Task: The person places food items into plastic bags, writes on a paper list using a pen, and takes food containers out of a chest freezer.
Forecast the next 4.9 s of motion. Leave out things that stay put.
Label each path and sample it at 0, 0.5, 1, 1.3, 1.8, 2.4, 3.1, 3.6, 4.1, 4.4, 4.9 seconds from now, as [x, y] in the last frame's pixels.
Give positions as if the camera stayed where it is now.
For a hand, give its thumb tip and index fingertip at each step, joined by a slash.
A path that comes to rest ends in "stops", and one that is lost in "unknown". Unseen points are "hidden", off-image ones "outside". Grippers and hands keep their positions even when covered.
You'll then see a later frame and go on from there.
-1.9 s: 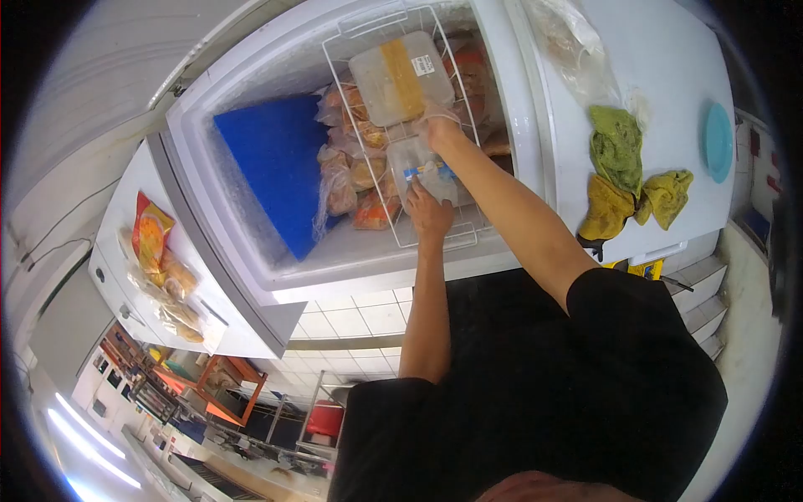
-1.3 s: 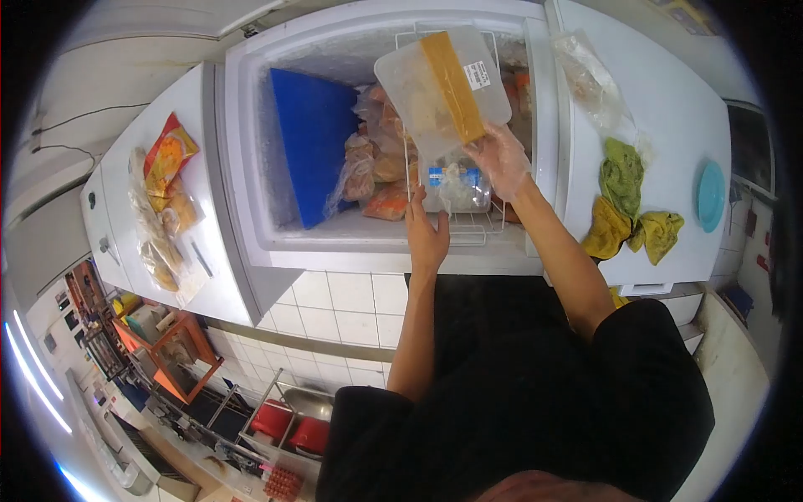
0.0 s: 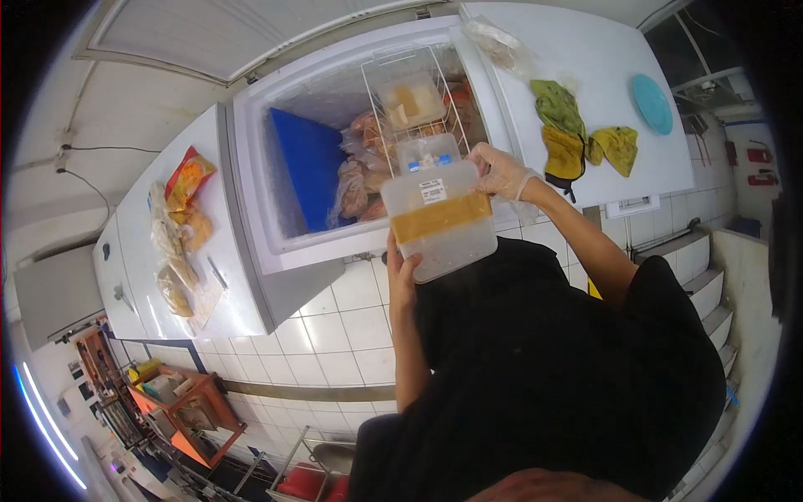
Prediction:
large clear plastic container: [438, 222] [437, 236] [417, 232] [427, 236] [440, 204] [447, 212] [427, 200] [427, 212] [366, 263] [278, 318] [243, 332]
large clear lid with yellow tape and label: [439, 218] [438, 233] [417, 228] [424, 226] [445, 259] [449, 194] [423, 193] [422, 210] [363, 261] [277, 317] [243, 332]
left hand: [419, 257]/[398, 223] [424, 255]/[403, 225] [401, 247]/[392, 230] [379, 230]/[401, 226] [417, 239]/[409, 222] [420, 245]/[409, 224] [415, 244]/[394, 225] [399, 236]/[396, 239] [342, 288]/[339, 281] [268, 337]/[272, 330] [230, 343]/[234, 337]
right hand: [472, 190]/[477, 166] [468, 211]/[481, 191] [444, 210]/[453, 197] [451, 213]/[451, 205] [468, 243]/[466, 242] [476, 183]/[478, 170] [453, 166]/[453, 163] [440, 173]/[436, 177] [365, 221]/[363, 211] [269, 279]/[271, 271] [212, 272]/[213, 267]

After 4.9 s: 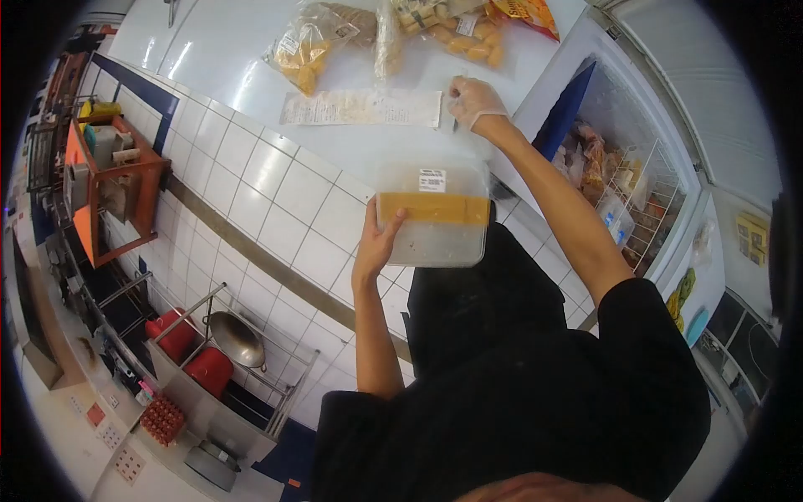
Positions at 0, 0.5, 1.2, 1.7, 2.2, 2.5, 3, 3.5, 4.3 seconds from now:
large clear plastic container: [433, 211] [414, 197] [409, 180] [404, 176] [402, 170] [403, 169] [402, 168] [409, 176] [404, 169]
large clear lid with yellow tape and label: [433, 211] [416, 198] [412, 184] [407, 180] [404, 173] [405, 173] [405, 171] [411, 179] [406, 172]
blue pen: [455, 110] [481, 63] [455, 98] stops
left hand: [399, 207]/[383, 193] [407, 179]/[389, 129] [410, 185]/[402, 125] [410, 173]/[405, 127] [414, 164]/[392, 120] [414, 164]/[393, 120] [416, 164]/[394, 116] [410, 172]/[390, 121] [408, 170]/[386, 114]
right hand: [452, 98]/[452, 93] [456, 79]/[452, 87] [413, 108]/[430, 108] [414, 108]/[429, 109] [414, 107]/[429, 110] [414, 106]/[428, 109] [414, 107]/[428, 109] [420, 102]/[432, 105] [415, 100]/[430, 106]

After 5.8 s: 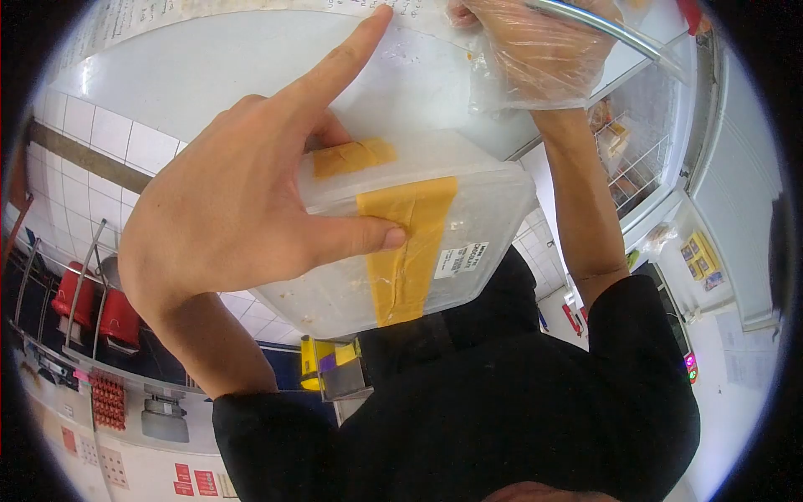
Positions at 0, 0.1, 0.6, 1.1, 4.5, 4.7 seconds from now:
left hand: [389, 222]/outside [388, 223]/outside [392, 235]/outside [421, 263]/outside [407, 248]/[437, 7] [428, 260]/outside

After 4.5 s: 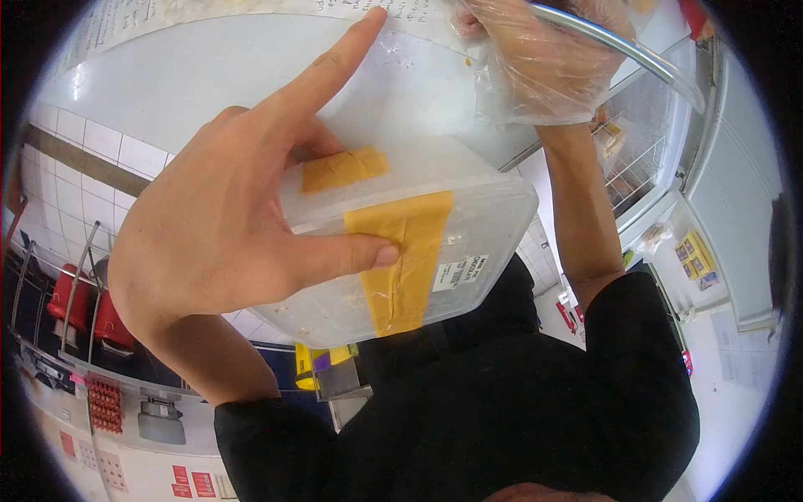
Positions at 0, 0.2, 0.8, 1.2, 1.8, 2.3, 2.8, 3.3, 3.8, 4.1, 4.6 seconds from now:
large clear plastic container: [398, 241] [399, 240] [388, 309] [460, 373] hidden hidden hidden hidden hidden hidden hidden
large clear lid with yellow tape and label: [399, 264] [402, 262] [416, 372] [472, 411] hidden hidden hidden hidden hidden hidden hidden
blue pen: [615, 41] [615, 39] outside outside stops
small clear lid with yellow tape: hidden hidden hidden [607, 136] [607, 136] [607, 136] [606, 134] [645, 171] [580, 199] [582, 183] [582, 183]
left hand: [403, 267]/[437, 12] [424, 281]/[465, 2] [361, 285]/[340, 34] [385, 391]/[311, 174] unknown
right hand: outside/[517, 2] outside/[523, 2] outside [637, 84]/[644, 57] [577, 264]/[571, 258] [601, 265]/[595, 260] [605, 168]/[607, 162] [649, 208]/[651, 205] [628, 197]/[628, 191] [607, 142]/[609, 143] [600, 137]/[602, 135]

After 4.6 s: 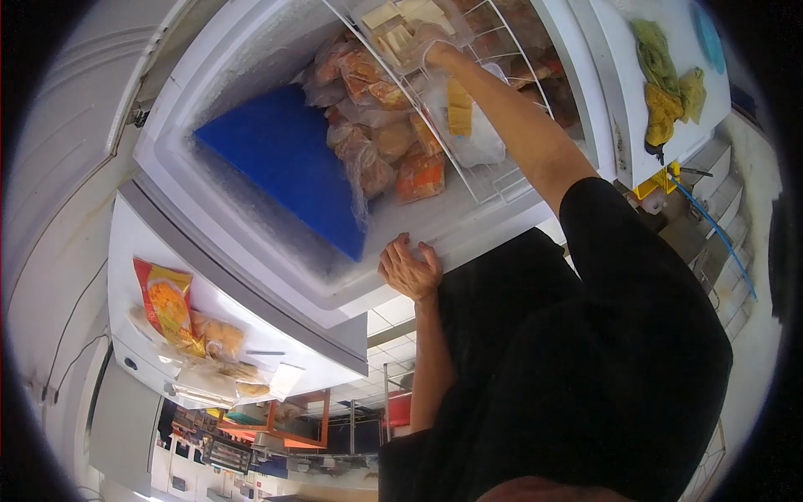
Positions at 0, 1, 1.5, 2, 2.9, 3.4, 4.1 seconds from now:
blue pen: [265, 353] [265, 353] [265, 353] [265, 353] [265, 353] [265, 353] [252, 372]
left hand: [421, 243]/[407, 236] [420, 245]/[406, 236] [419, 245]/[405, 237] [419, 245]/[405, 237] [416, 250]/[403, 245] [379, 351]/[362, 350] [297, 384]/[286, 389]
right hand: [403, 56]/[406, 37] [422, 18]/[415, 7] [432, 10]/outside [431, 13]/[428, 11] [459, 17]/[454, 6] [299, 347]/[294, 334] [266, 377]/[269, 372]

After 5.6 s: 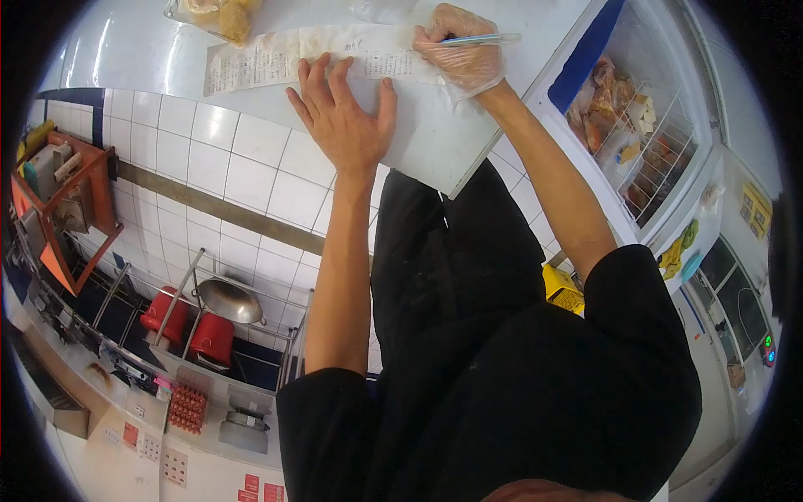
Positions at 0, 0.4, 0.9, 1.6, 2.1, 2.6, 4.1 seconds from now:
blue pen: [477, 40] [484, 13] [506, 31] stops
small clear lid with yellow tape: [626, 154] [626, 154] [626, 154] [633, 160] [668, 150] [677, 141] [677, 141]
left hand: [387, 82]/[353, 59] [389, 84]/[352, 59] [412, 90]/[366, 63] [626, 191]/[632, 170] [626, 177]/[625, 162] [627, 178]/[628, 164] outside
right hand: [417, 35]/[441, 42] [432, 16]/[443, 18] [575, 131]/[579, 104] [643, 169]/[656, 160] [680, 156]/[680, 155] [627, 157]/[627, 155] [637, 184]/[641, 184]

